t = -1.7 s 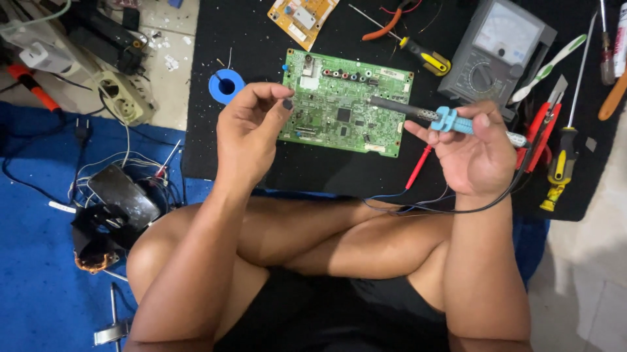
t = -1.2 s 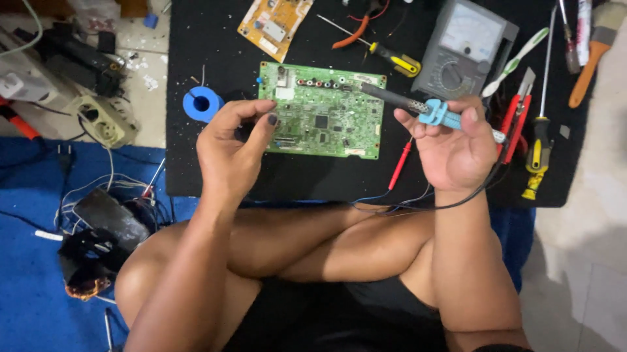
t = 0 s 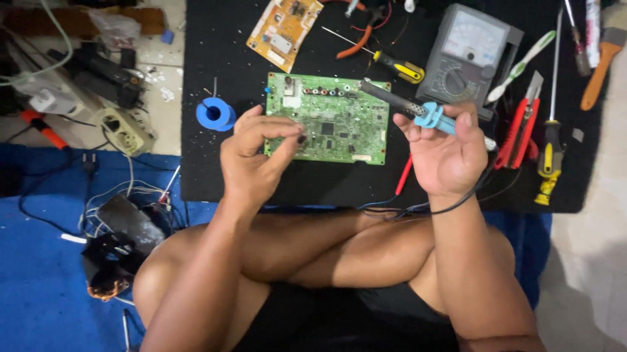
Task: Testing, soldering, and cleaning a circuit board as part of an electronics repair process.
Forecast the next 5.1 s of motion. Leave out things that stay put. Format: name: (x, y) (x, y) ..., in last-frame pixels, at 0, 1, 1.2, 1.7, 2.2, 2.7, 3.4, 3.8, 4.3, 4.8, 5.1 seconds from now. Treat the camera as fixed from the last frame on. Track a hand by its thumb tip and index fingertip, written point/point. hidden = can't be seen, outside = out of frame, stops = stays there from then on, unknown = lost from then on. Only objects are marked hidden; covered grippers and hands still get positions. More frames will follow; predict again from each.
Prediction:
light blue soldering iron: (428, 115) (376, 140) (374, 142) (375, 141) (375, 140) (394, 125) (396, 123) (399, 122) (398, 121) (405, 119) (407, 119)
left hand: (299, 136)/(297, 135) (343, 172)/(342, 170) (343, 173)/(340, 171) (344, 172)/(341, 168) (344, 173)/(341, 169) (254, 117)/(255, 121) (237, 144)/(243, 140) (248, 136)/(240, 126) (247, 132)/(240, 137) (175, 92)/(170, 87) (145, 88)/(140, 79)
right hand: (468, 116)/(450, 108) (348, 171)/(364, 167) (351, 170)/(367, 168) (353, 167)/(369, 167) (353, 166)/(369, 166) (372, 152)/(391, 146) (375, 149)/(392, 144) (380, 148)/(399, 145) (380, 146)/(398, 145) (386, 145)/(405, 143) (387, 145)/(407, 143)

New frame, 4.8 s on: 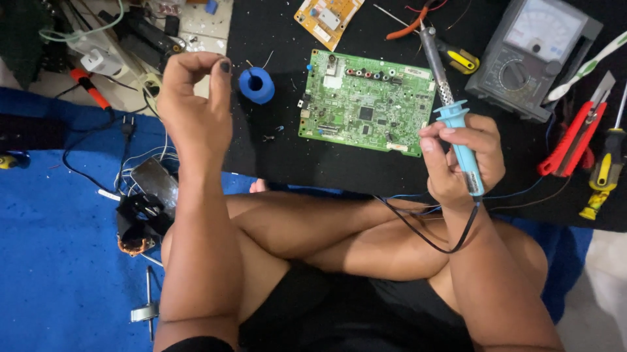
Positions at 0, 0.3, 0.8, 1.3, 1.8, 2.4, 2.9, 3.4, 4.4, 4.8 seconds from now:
light blue soldering iron: (451, 111) (453, 111) (451, 113) (453, 113) (459, 111) (453, 112) (449, 111) (451, 110) (395, 113) (272, 35)
left hand: (220, 68)/(216, 63) (190, 63)/(187, 53) (187, 66)/(183, 58) (215, 61)/(209, 45) (269, 80)/(268, 65) (347, 122)/(349, 120) (386, 142)/(387, 136) (396, 150)/(395, 144) (400, 166)/(406, 135) (300, 110)/(304, 79)
right hand: (426, 138)/(448, 136) (427, 138)/(450, 136) (427, 138)/(448, 136) (432, 139)/(453, 138) (438, 137)/(458, 135) (436, 132)/(444, 130) (431, 131)/(439, 130) (432, 132)/(442, 132) (397, 159)/(408, 119) (436, 118)/(447, 91)

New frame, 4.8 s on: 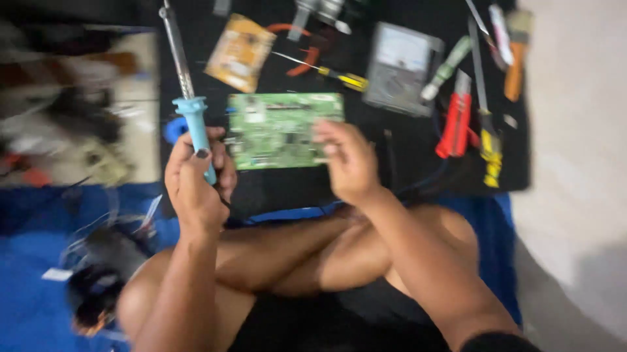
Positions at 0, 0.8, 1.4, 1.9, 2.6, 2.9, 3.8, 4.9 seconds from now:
light blue soldering iron: (190, 106) (20, 16) (150, 54) (154, 100) (154, 100) (154, 100) (154, 100) hidden
white and green toothbrush: (446, 68) (446, 68) (446, 68) (446, 68) (446, 68) hidden hidden (411, 165)
left hand: (230, 158)/(227, 134) (60, 75)/(37, 61) (163, 85)/(153, 82) (133, 140)/(119, 125) (199, 229)/(173, 203) (199, 237)/(175, 213) (217, 224)/(201, 213) (220, 263)/(201, 254)
right hand: (350, 142)/(352, 120) (347, 144)/(350, 118) (342, 124)/(345, 101) (328, 126)/(329, 108) (467, 115)/(470, 105) (431, 78)/(423, 59) unknown

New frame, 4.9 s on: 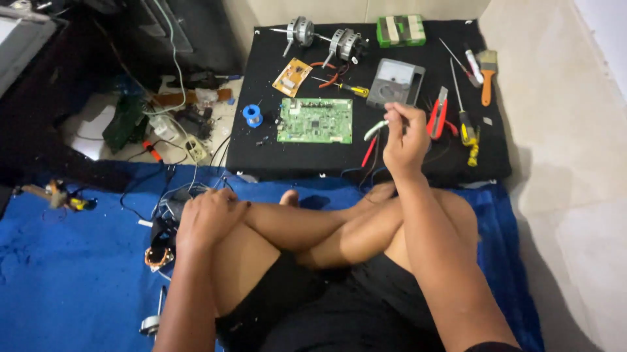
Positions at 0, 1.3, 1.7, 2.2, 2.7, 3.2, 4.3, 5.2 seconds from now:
large green circuit board: (315, 120) (303, 146) (299, 126) (292, 138) (285, 146) (302, 148) (293, 146) (301, 154)
white and green toothbrush: (385, 123) (354, 154) (355, 122) (345, 137) (354, 125) (328, 136) (325, 135) (325, 131)
left hand: (246, 207)/(234, 204) (265, 147)/(265, 146) (257, 141)/(261, 131) (286, 158)/(282, 140) (278, 159)/(269, 147) (296, 173)/(292, 159) (290, 162)/(291, 153) (292, 168)/(296, 160)
right hand: (393, 110)/(393, 104) (348, 135)/(346, 138) (343, 133)/(346, 130) (333, 148)/(341, 139) (349, 135)/(353, 126) (327, 154)/(330, 145) (330, 147)/(333, 143) (330, 144)/(330, 138)

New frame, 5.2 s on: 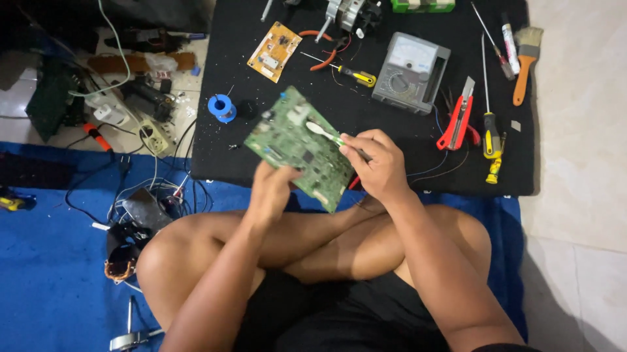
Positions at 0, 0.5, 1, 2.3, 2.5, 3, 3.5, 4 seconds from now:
large green circuit board: (302, 149) (301, 155) (316, 140) (293, 119) (296, 119) (297, 121) (297, 125) (292, 126)
white and green toothbrush: (339, 142) (372, 115) (377, 122) (344, 161) (349, 157) (343, 167) (346, 161) (342, 161)
left hand: (293, 175)/(295, 160) (289, 173)/(290, 153) (282, 165)/(280, 136) (307, 170)/(311, 148) (308, 172)/(309, 148) (309, 171)/(317, 154) (309, 172)/(312, 154) (308, 175)/(304, 153)
right hand: (342, 149)/(342, 141) (372, 126)/(373, 118) (358, 143)/(359, 126) (345, 164)/(345, 158) (349, 163)/(351, 157) (347, 166)/(352, 163) stops

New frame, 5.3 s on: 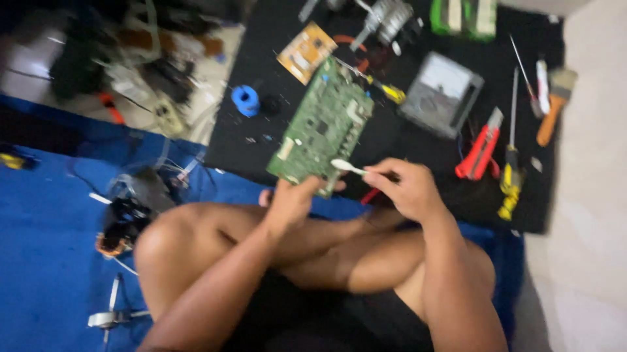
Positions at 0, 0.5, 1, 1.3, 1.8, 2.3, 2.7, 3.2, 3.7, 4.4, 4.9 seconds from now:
large green circuit board: (321, 127) (327, 131) (308, 174) (310, 171) (310, 163) (338, 164) (347, 150) (325, 134) (330, 139) (328, 137) (330, 134)
white and green toothbrush: (364, 173) (367, 178) (368, 180) (369, 181) (375, 170) (377, 171) (392, 158) (410, 147) (370, 176) (396, 154) (390, 149)
left hand: (327, 181)/(331, 160) (335, 181)/(340, 167) (337, 174)/(345, 170) (327, 183)/(339, 168) (324, 184)/(332, 163) (326, 190)/(336, 158) (324, 189)/(339, 159) (320, 179)/(325, 158) (318, 177)/(324, 154) (318, 178)/(320, 154) (325, 179)/(327, 160)

